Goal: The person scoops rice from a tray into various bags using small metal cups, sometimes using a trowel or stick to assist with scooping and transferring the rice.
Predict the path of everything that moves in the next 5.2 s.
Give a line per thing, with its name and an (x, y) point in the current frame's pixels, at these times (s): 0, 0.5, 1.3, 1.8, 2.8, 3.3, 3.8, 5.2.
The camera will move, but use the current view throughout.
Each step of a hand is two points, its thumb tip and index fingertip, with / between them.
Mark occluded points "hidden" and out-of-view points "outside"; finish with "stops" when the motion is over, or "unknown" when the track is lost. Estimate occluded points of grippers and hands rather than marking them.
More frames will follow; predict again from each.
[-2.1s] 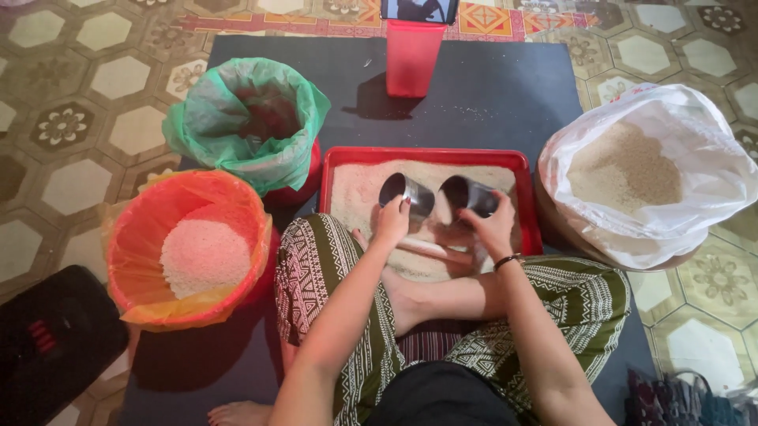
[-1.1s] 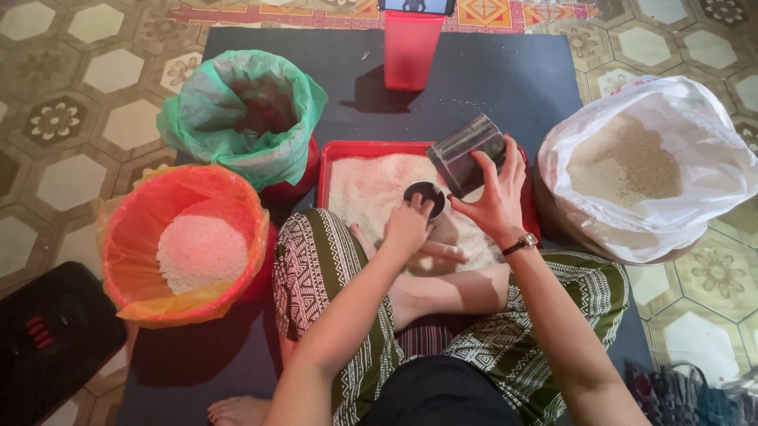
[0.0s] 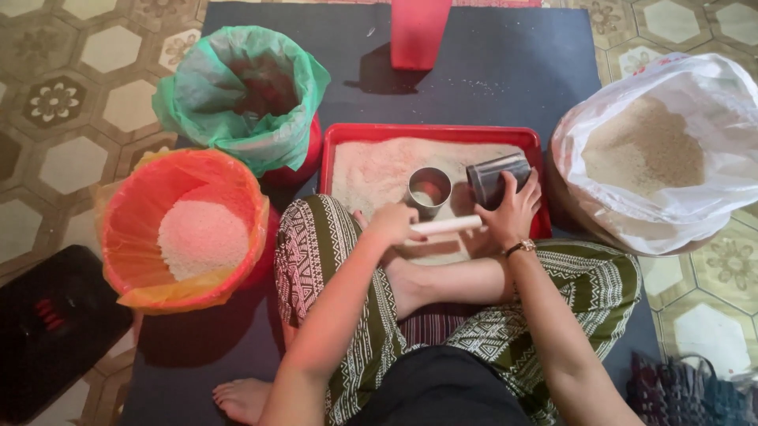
small metal cup: (429, 192) (429, 192) (429, 192) (428, 189) (309, 140) (153, 209) (143, 221) (373, 187)
white cylindrical stick: (445, 226) (419, 164) (439, 204) (426, 229) stops
left hand: (424, 242)/(414, 227) (401, 186)/(393, 175) (406, 213)/(410, 202) (425, 215)/(429, 200) (305, 177)/(304, 173) (150, 236)/(153, 232) (137, 252)/(162, 244) (374, 191)/(372, 197)

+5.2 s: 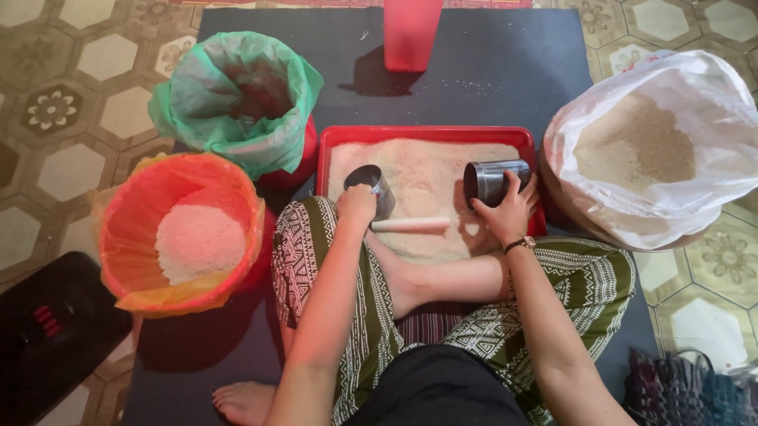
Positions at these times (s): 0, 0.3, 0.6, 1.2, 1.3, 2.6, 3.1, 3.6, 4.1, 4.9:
small metal cup: (370, 191) (380, 191) (386, 189) (437, 208) (435, 206) (423, 191) (420, 188) (416, 194) stops
larger steel cup: (496, 182) (497, 183) (497, 184) (498, 184) (497, 184) (479, 155) (468, 154) (498, 184) stops
white cylindrical stick: (410, 224) (410, 224) (410, 224) (410, 224) (410, 224) (410, 224) (410, 224) (418, 247) (431, 233) (407, 169)
left hand: (370, 195)/(369, 200) (381, 205)/(380, 209) (386, 205)/(389, 209) (434, 221)/(432, 225) (435, 219)/(433, 223) (423, 207)/(423, 209) (421, 204)/(419, 206) (406, 243)/(401, 228) (415, 233)/(413, 226) (398, 183)/(397, 168)
right hand: (470, 202)/(507, 172) (469, 203)/(507, 172) (469, 203)/(507, 173) (471, 203)/(507, 173) (470, 203)/(507, 173) (451, 187)/(489, 147) (452, 192)/(469, 154) (473, 207)/(506, 171) stops

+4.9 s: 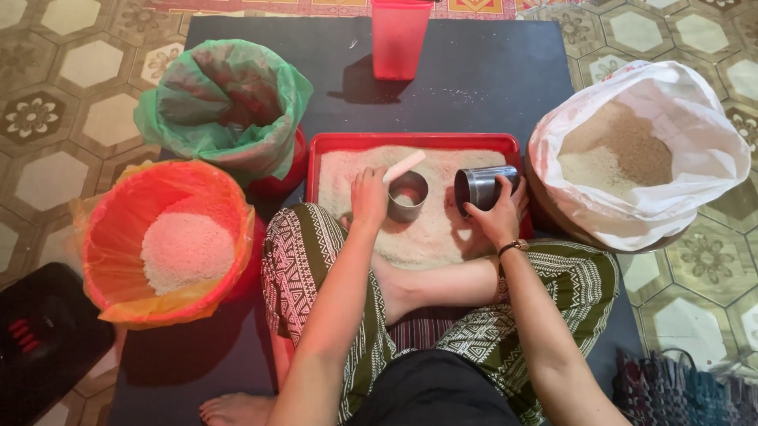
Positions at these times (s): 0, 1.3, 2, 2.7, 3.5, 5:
small metal cup: (406, 195) (406, 193) (358, 160) (161, 195) (250, 192) (385, 195)
white cylindrical stick: (399, 169) (405, 233) stops
left hand: (389, 184)/(387, 169) (406, 215)/(407, 201) (351, 178)/(353, 172) (138, 229)/(158, 225) (207, 196)/(228, 184) (388, 213)/(389, 213)

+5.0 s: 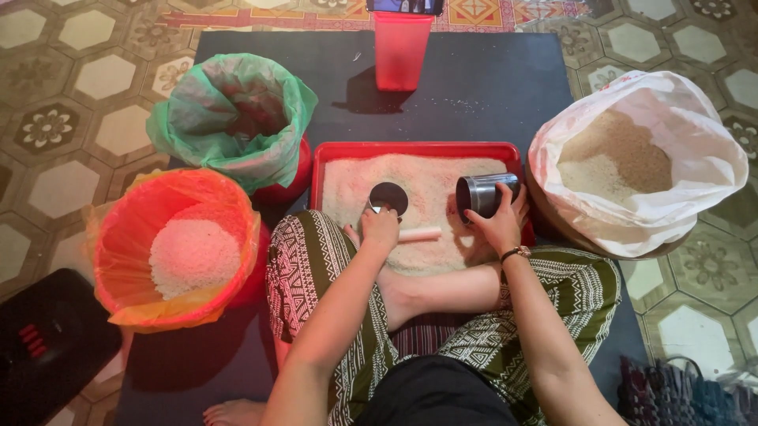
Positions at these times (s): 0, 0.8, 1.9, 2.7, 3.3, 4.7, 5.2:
small metal cup: (387, 201) (394, 201) (408, 200) stops
larger steel cup: (488, 195) (467, 191) (453, 159) (463, 165) (486, 197) stops
white cylindrical stick: (407, 235) (407, 235) (407, 235) (416, 243) (391, 182) (411, 227) (405, 236)
left hand: (390, 219)/(391, 219) (405, 213)/(403, 214) (410, 225)/(415, 208) (396, 237)/(392, 234) (387, 202)/(376, 197) (404, 219)/(399, 214) (410, 223)/(410, 220)
right hand: (464, 212)/(497, 182) (444, 207)/(475, 180) (434, 197)/(460, 156) (447, 203)/(467, 166) (465, 218)/(495, 186) (463, 212)/(496, 184) (463, 212)/(495, 184)

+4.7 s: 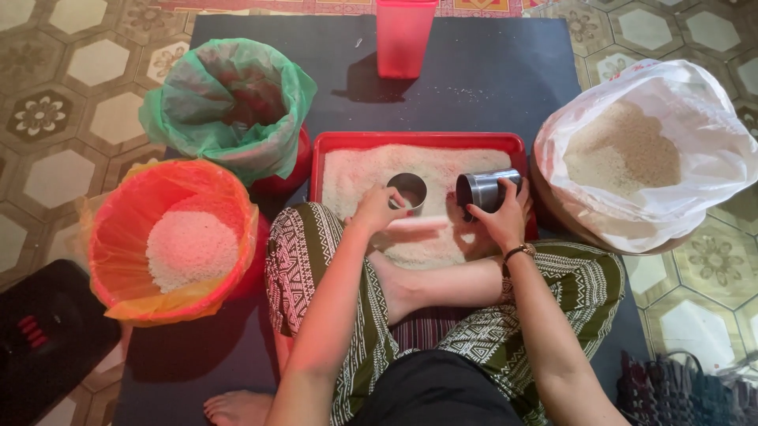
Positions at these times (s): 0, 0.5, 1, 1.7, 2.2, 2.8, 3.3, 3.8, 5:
small metal cup: (406, 193) (406, 194) (403, 192) (178, 160) (125, 204) (268, 137) (383, 195) stops
left hand: (405, 213)/(400, 209) (411, 217)/(411, 215) (402, 193)/(402, 195) (183, 196)/(167, 192) (141, 240)/(153, 231) (242, 155)/(241, 161) (388, 202)/(390, 205) (386, 215)/(387, 214) (390, 218)/(388, 213)

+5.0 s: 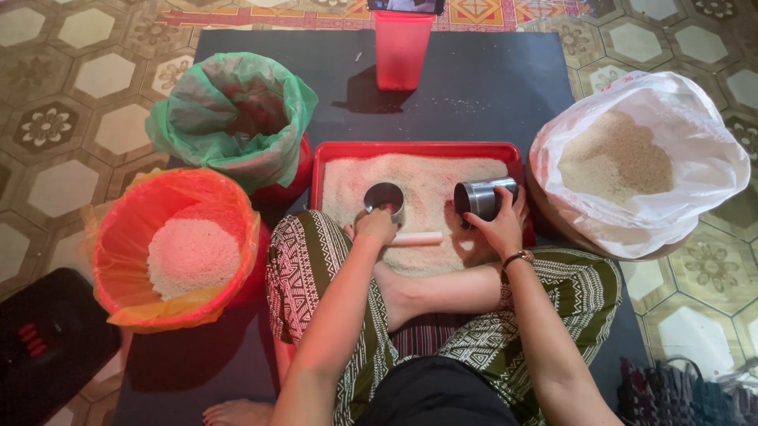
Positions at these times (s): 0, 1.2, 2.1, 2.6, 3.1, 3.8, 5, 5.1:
small metal cup: (384, 204) (393, 201) (421, 196) (418, 199) (415, 205) stops
larger steel cup: (486, 200) (448, 191) (451, 158) (455, 155) (479, 185) (480, 195) stops
white cylindrical stick: (406, 239) (406, 239) (406, 239) (406, 239) (411, 240) (422, 238) (420, 189) (420, 195)
left hand: (389, 225)/(388, 219) (400, 196)/(402, 202) (425, 220)/(426, 210) (412, 221)/(406, 212) (391, 242)/(384, 226) (400, 250)/(398, 238) (403, 200)/(408, 188) (402, 207)/(409, 196)
right hand: (462, 215)/(495, 186) (427, 203)/(457, 181) (426, 191)/(456, 161) (432, 189)/(460, 157) (460, 214)/(480, 180) (462, 210)/(491, 181) stops

